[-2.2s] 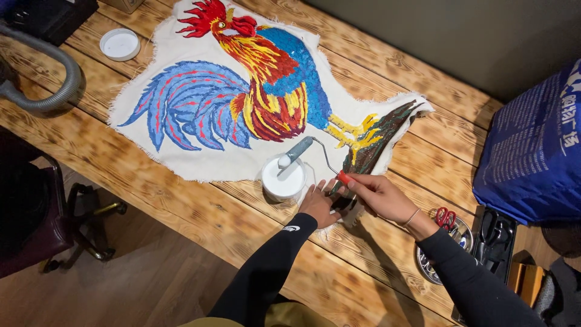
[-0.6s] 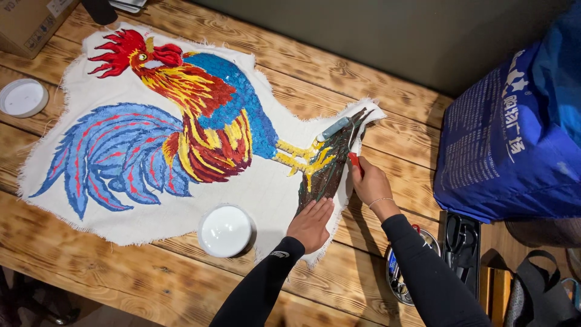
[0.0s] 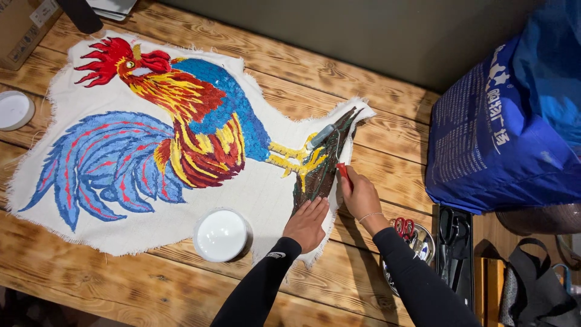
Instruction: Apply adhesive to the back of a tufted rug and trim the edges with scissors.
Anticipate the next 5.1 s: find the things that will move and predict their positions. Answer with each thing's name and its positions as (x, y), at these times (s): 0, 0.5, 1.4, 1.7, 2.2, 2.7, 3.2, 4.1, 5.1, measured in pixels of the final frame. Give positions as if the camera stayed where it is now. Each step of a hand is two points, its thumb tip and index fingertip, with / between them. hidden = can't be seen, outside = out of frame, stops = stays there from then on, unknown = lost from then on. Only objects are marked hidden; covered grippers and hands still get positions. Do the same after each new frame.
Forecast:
small paint roller with red handle: (340, 165) (340, 161) (340, 175) (349, 180) (345, 186) (360, 176) (360, 168) (345, 164) (331, 162)
right hand: (343, 179)/(346, 168) (340, 169)/(341, 165) (341, 186)/(338, 184) (354, 191)/(349, 191) (350, 196)/(348, 190) (366, 184)/(363, 179) (366, 176)/(362, 170) (352, 173)/(350, 168) (339, 173)/(337, 167)

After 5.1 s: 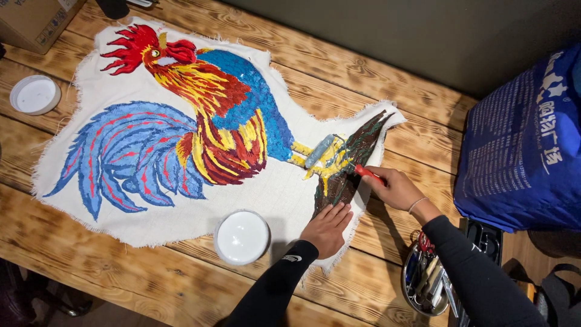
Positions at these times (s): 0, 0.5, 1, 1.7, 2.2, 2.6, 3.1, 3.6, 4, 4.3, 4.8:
small paint roller with red handle: (358, 168) (298, 232) (299, 225) (354, 198) (352, 188) (351, 186) (351, 188) (359, 184) (369, 191) (367, 201) (365, 207)
left hand: (341, 235)/(349, 211) (336, 240)/(334, 226) (315, 241)/(296, 205) (324, 243)/(284, 204) (323, 241)/(283, 203) (323, 241)/(284, 204) (323, 242)/(284, 204) (323, 242)/(284, 204) (323, 243)/(284, 204) (322, 241)/(294, 206) (321, 246)/(335, 224)
right hand: (365, 181)/(363, 173) (312, 245)/(304, 225) (313, 237)/(306, 221) (363, 206)/(351, 213) (358, 199)/(357, 194) (356, 195)/(357, 192) (357, 198)/(358, 191) (362, 194)/(362, 191) (373, 200)/(375, 195) (373, 209)/(375, 204) (371, 221)/(372, 211)

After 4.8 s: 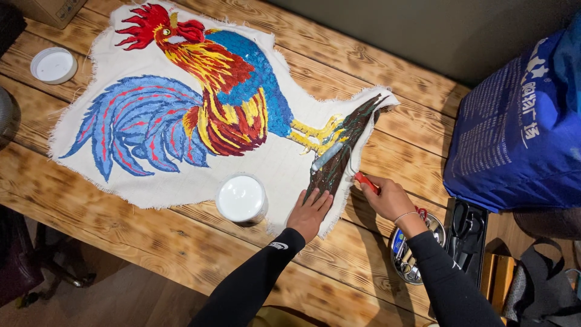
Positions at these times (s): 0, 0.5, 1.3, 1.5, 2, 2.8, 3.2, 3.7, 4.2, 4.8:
small paint roller with red handle: (358, 175) (339, 198) (340, 212) (335, 201) (335, 192) (324, 202) (328, 196) (333, 198) (337, 194) (336, 223)
left hand: (316, 216)/(330, 195) (316, 220)/(329, 203) (318, 231)/(328, 211) (317, 233)/(326, 212) (309, 237)/(312, 217) (316, 248)/(319, 230) (320, 244)/(329, 215) (321, 246)/(325, 218) (318, 246)/(325, 218) (315, 252)/(327, 219)
right hand: (362, 187)/(364, 180) (340, 211)/(337, 215) (340, 221)/(333, 229) (333, 210)/(329, 213) (332, 197)/(325, 204) (323, 208)/(316, 217) (327, 201)/(320, 210) (334, 201)/(326, 210) (337, 202)/(330, 214) (336, 227)/(331, 238)

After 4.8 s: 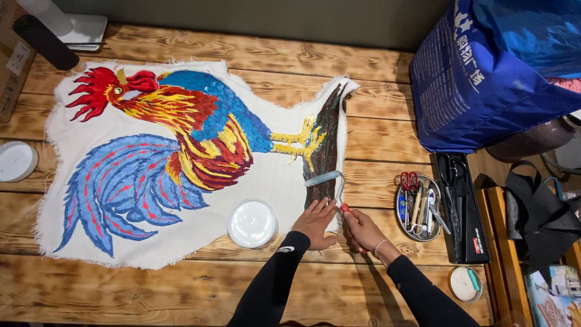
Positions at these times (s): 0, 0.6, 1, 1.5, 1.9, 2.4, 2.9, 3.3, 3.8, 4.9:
small paint roller with red handle: (344, 207) (332, 179) (325, 182) (323, 178) (325, 183) (321, 186) (313, 162) (313, 152) (304, 135) (305, 133)
left hand: (334, 240)/(334, 207) (326, 244)/(323, 211) (326, 246)/(324, 213) (325, 246)/(323, 213) (325, 247)/(323, 213) (325, 247)/(322, 214) (322, 244)/(321, 209) (324, 243)/(323, 209) (323, 239)/(323, 207) (322, 235)/(325, 210)
right hand: (346, 211)/(344, 223) (332, 184)/(331, 195) (325, 186)/(323, 198) (323, 183)/(324, 194) (324, 187)/(326, 198) (319, 192)/(320, 203) (316, 168)/(316, 177) (317, 155)/(320, 165) (309, 135)/(313, 145) (312, 135)/(315, 131)

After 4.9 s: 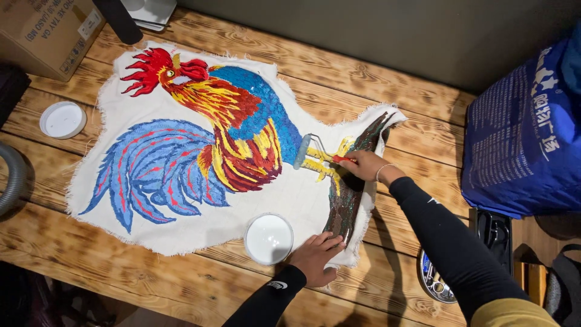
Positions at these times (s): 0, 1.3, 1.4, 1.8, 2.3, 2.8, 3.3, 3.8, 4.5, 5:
small paint roller with red handle: (336, 159) (379, 171) (368, 167) (369, 172) (380, 192) (375, 212) (308, 270) (326, 271) (329, 286) (392, 256)
left hand: (333, 271)/(342, 244) (331, 275)/(339, 246) (331, 274)/(339, 247) (333, 278)/(338, 255) (343, 278)/(346, 244) (323, 291)/(326, 266) (275, 283)/(249, 272) (275, 277)/(246, 242) (285, 312)/(266, 315) (366, 282)/(351, 242)
right hand: (343, 163)/(346, 159) (384, 174)/(390, 184) (375, 170)/(381, 177) (374, 174)/(381, 183) (383, 196)/(400, 213) (384, 223)/(388, 229) (317, 285)/(321, 271) (334, 284)/(331, 290) (345, 290)/(326, 310) (398, 259)/(382, 274)

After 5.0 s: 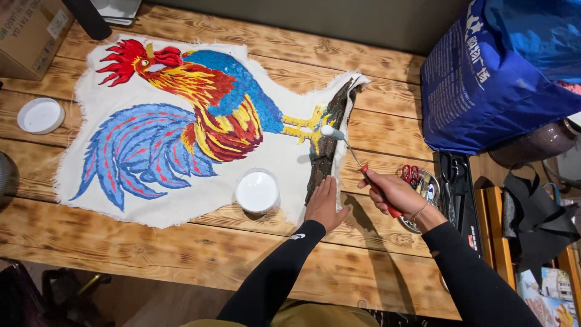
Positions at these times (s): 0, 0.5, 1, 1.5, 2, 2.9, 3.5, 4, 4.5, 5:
small paint roller with red handle: (365, 170) (367, 142) (352, 146) (351, 156) (347, 170) (351, 175) (357, 171) (352, 175) (356, 165) (362, 159)
left hand: (348, 208)/(332, 177) (365, 206)/(337, 179) (365, 205)/(335, 178) (363, 207)/(338, 178) (365, 209)/(341, 181) (368, 214)/(344, 185) stops
right hand: (370, 170)/(359, 188) (372, 146)/(376, 144) (359, 151)/(361, 146) (358, 161)/(359, 155) (356, 175)/(356, 168) (358, 181)/(358, 173) (364, 175)/(363, 170) (358, 179)/(358, 174) (361, 169)/(359, 165) (368, 163)/(368, 160)

